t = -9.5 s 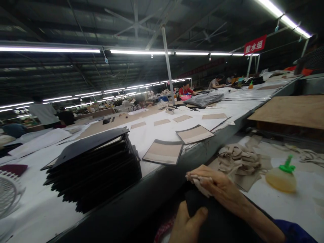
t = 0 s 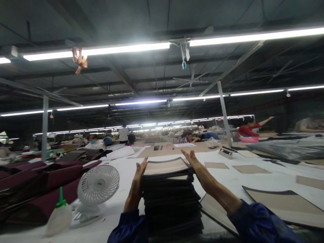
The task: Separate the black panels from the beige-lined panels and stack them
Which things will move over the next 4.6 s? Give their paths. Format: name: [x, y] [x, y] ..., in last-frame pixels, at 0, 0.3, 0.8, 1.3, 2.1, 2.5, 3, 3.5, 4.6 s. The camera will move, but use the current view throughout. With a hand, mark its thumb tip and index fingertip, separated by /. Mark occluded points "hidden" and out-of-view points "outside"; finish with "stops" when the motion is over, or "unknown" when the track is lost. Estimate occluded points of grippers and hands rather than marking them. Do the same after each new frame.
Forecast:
black panel with beige lining: [218, 213] [218, 213] [218, 213] [218, 213] [228, 205] [226, 168] [194, 162] [181, 176] [167, 166]
left hand: [138, 161]/[147, 157] [141, 160]/[146, 159] [140, 167]/[147, 159] [149, 172]/[151, 163] [134, 198]/[135, 187] [129, 197]/[130, 188] [187, 194]/[167, 178] [154, 162]/[152, 153] [153, 165]/[150, 159]
right hand: [189, 152]/[180, 149] [178, 170]/[176, 151] [178, 180]/[186, 156] [186, 173]/[182, 160] [248, 222]/[235, 211] [247, 162]/[246, 166] [222, 176]/[209, 172] [204, 158]/[198, 149] [181, 152]/[180, 160]

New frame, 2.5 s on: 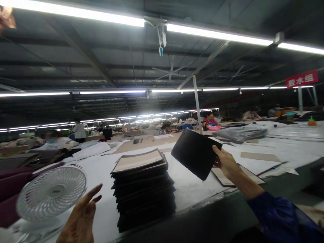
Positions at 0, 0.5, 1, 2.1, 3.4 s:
black panel with beige lining: [196, 153] [166, 151] [150, 168] [142, 159] [139, 161]
left hand: [93, 201]/[96, 189] [159, 184]/[140, 171] [123, 157]/[123, 147] [127, 159]/[125, 153] [109, 155]/[114, 153]
right hand: [211, 146]/[211, 150] [191, 161]/[181, 159] [176, 146]/[172, 138] [156, 143]/[157, 151] unknown

